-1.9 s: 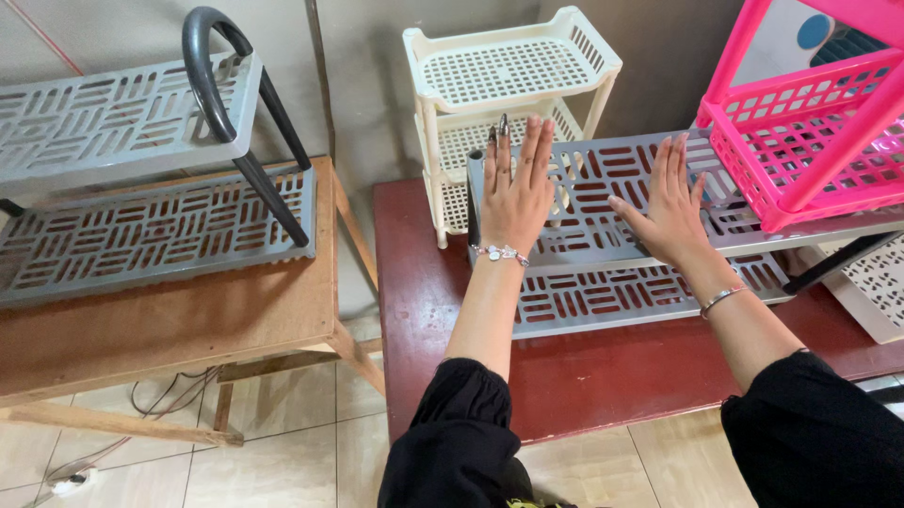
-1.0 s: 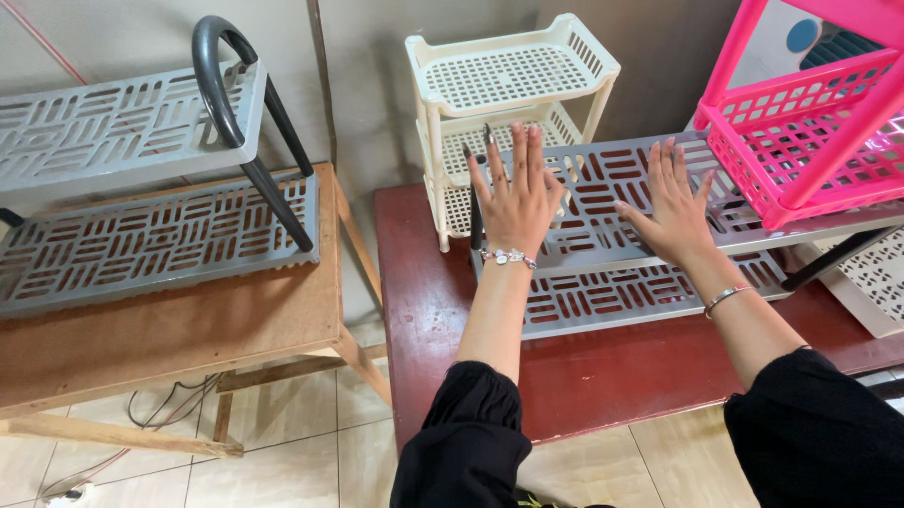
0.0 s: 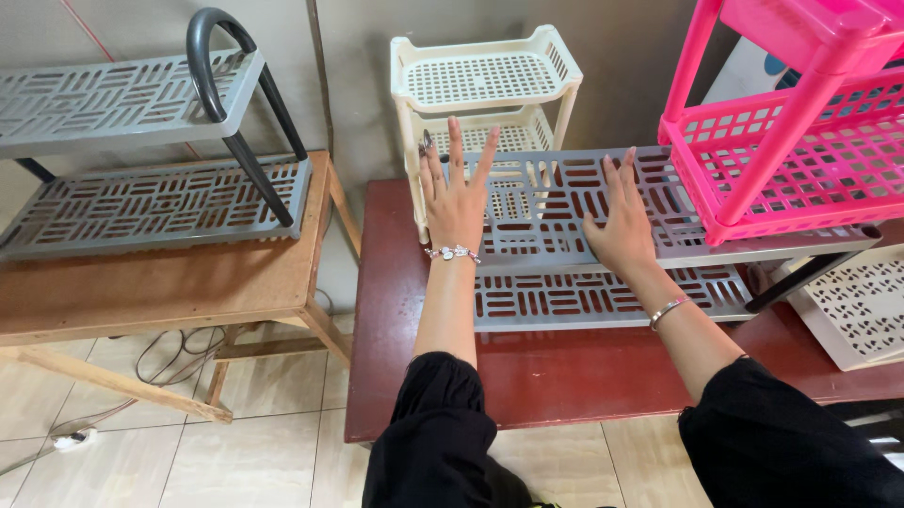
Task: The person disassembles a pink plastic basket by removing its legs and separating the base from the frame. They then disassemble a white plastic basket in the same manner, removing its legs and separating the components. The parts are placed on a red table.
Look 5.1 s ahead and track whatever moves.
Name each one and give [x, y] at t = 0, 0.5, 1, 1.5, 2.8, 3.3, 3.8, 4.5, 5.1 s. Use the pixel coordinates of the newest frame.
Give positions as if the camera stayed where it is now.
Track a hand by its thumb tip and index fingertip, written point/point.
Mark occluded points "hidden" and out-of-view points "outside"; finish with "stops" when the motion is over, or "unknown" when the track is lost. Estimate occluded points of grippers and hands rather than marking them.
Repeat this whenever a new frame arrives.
pink plastic two-tier dish rack: [805, 116] [805, 116] [805, 116] [805, 116] [805, 116] [805, 116] outside outside outside
left hand: [461, 178]/[497, 129] [479, 179]/[482, 133] [496, 198]/[485, 195] [493, 195]/[482, 187] [504, 197]/[507, 194] [797, 210]/[721, 130] [760, 196]/[712, 161] [777, 214]/[747, 174] outside
right hand: [589, 218]/[610, 159] [595, 215]/[609, 173] [588, 216]/[586, 207] [588, 217]/[587, 210] [606, 222]/[600, 204] [897, 240]/outside outside outside outside

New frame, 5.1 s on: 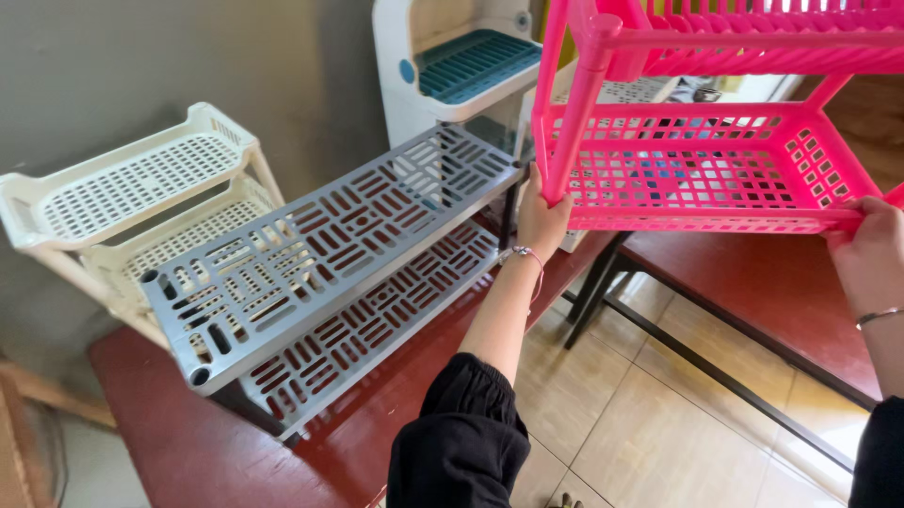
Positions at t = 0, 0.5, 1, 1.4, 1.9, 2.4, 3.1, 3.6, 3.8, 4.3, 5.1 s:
pink plastic two-tier dish rack: [720, 106] outside outside outside outside [887, 205] [891, 183] [902, 162] [897, 159] outside outside
left hand: [569, 193]/[533, 158] [707, 241]/[679, 199] [743, 265]/[719, 234] [731, 265]/[710, 235] [731, 239]/[722, 208] [730, 230]/[735, 218] [740, 208]/[719, 192] [772, 160]/[758, 150] [774, 157]/[766, 151] [765, 171]/[756, 160] [803, 139]/[801, 116]
right hand: [852, 192]/[849, 184] outside outside outside outside outside outside outside outside [792, 123]/[797, 114] [830, 136]/[832, 120]

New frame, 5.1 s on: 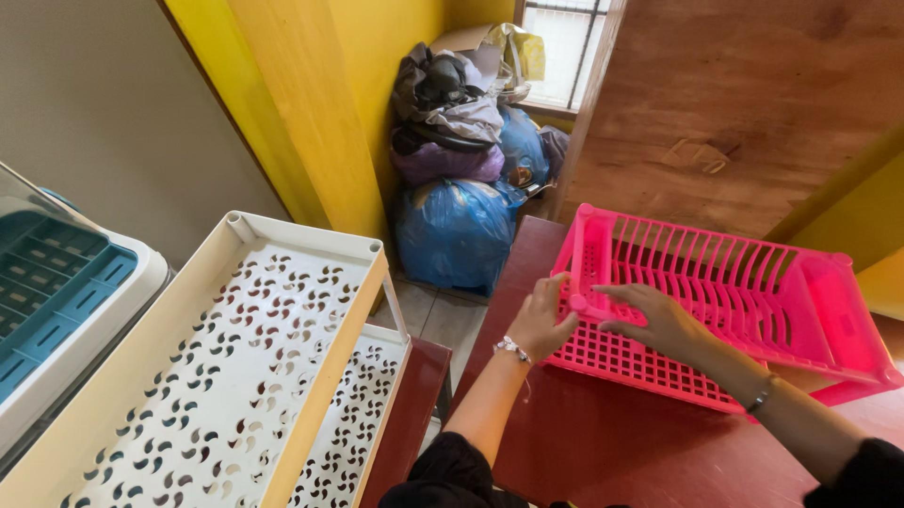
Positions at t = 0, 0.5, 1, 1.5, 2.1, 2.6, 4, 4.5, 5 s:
pink plastic two-tier dish rack: [706, 308] [684, 297] [686, 293] [675, 294] [676, 294] [685, 296] [664, 294] [662, 297] [659, 304]
left hand: [579, 317]/[566, 283] [571, 304]/[554, 297] [576, 281]/[548, 274] [555, 284]/[539, 282] [559, 280]/[543, 276] [570, 266]/[564, 258] [759, 358]/[724, 334] [758, 360]/[713, 338] [771, 378]/[709, 343]
right hand: [604, 329]/[599, 290] [704, 340]/[698, 299] [689, 337]/[683, 308] [682, 339]/[678, 308] [684, 337]/[680, 309] [690, 340]/[685, 308] [844, 345]/[878, 367] [837, 351]/[870, 364] [819, 344]/[851, 379]

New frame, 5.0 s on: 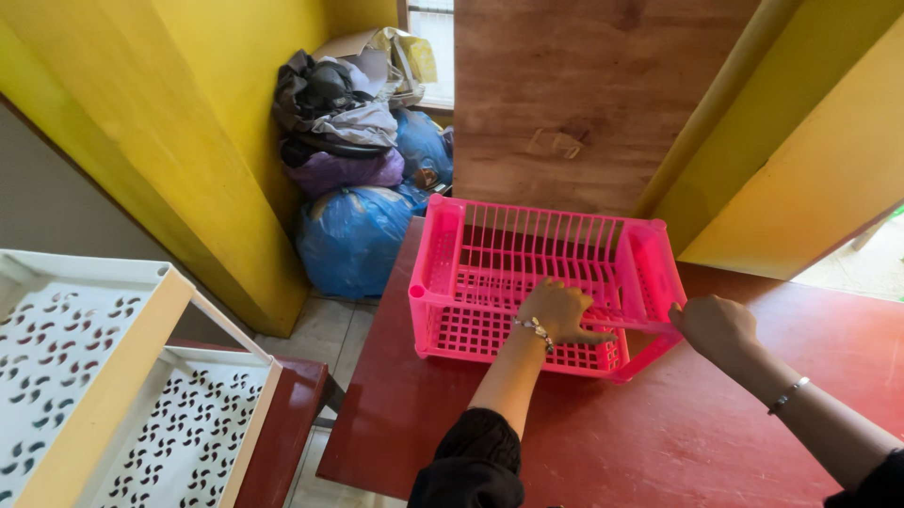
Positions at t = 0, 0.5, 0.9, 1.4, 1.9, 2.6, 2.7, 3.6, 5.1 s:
left hand: [616, 346]/[576, 318] [603, 305]/[566, 313] [599, 303]/[561, 315] [590, 310]/[551, 320] [590, 317]/[551, 318] [590, 315]/[545, 319] [589, 315]/[544, 319] [640, 245]/[631, 255] [627, 298]/[601, 219]
right hand: [671, 308]/[700, 336] [680, 319]/[682, 319] [660, 300]/[688, 336] [663, 318]/[679, 327] [672, 333]/[665, 304] [674, 325]/[676, 311] [677, 312]/[673, 311] [703, 223]/[712, 203] [666, 248]/[684, 243]

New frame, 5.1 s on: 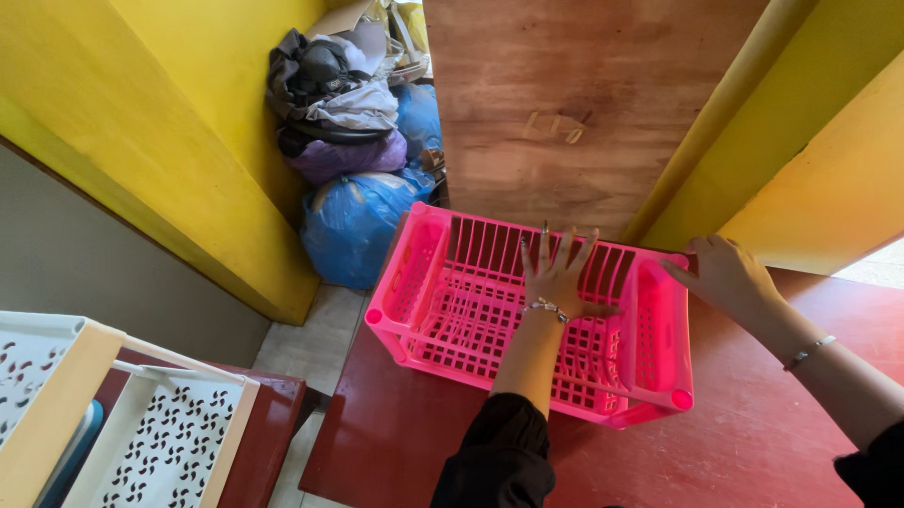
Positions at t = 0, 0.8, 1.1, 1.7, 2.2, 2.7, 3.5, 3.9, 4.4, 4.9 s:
right hand: [666, 263]/[687, 257] [666, 258]/[684, 272] [676, 264]/[675, 260] [671, 246]/[691, 273] [663, 248]/[684, 274] [672, 256]/[665, 243] stops

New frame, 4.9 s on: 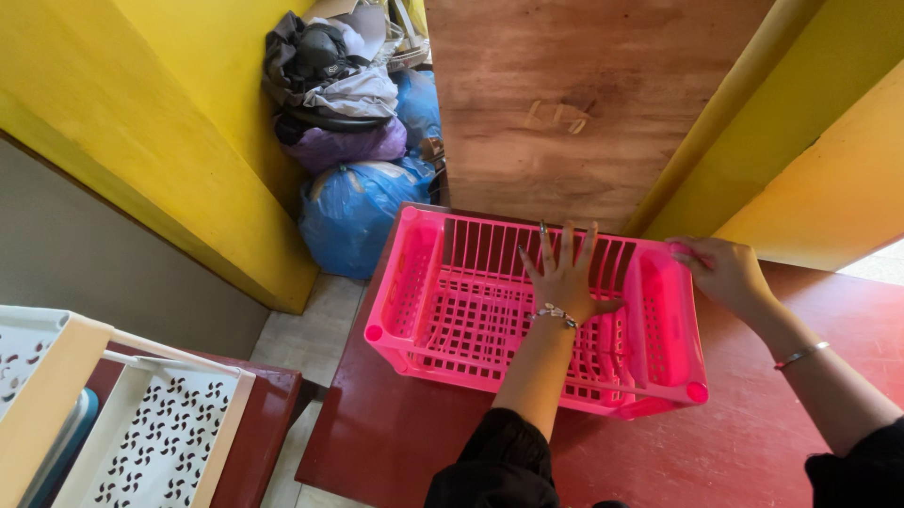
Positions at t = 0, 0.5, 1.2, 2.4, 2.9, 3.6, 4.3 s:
pink plastic two-tier dish rack: [535, 309] [533, 308] [534, 309] [644, 341] [647, 349] [632, 340] [624, 320]
left hand: [624, 309]/[593, 224] [623, 308]/[589, 224] [625, 309]/[590, 223] [513, 257]/[497, 249] [515, 244]/[492, 254] [670, 273]/[643, 261] [743, 445]/[763, 367]
right hand: [674, 256]/[676, 242] [665, 253]/[677, 238] [685, 237]/[695, 255] [771, 329]/[787, 276] [775, 331]/[794, 281] [757, 330]/[778, 286] [846, 359]/[778, 351]

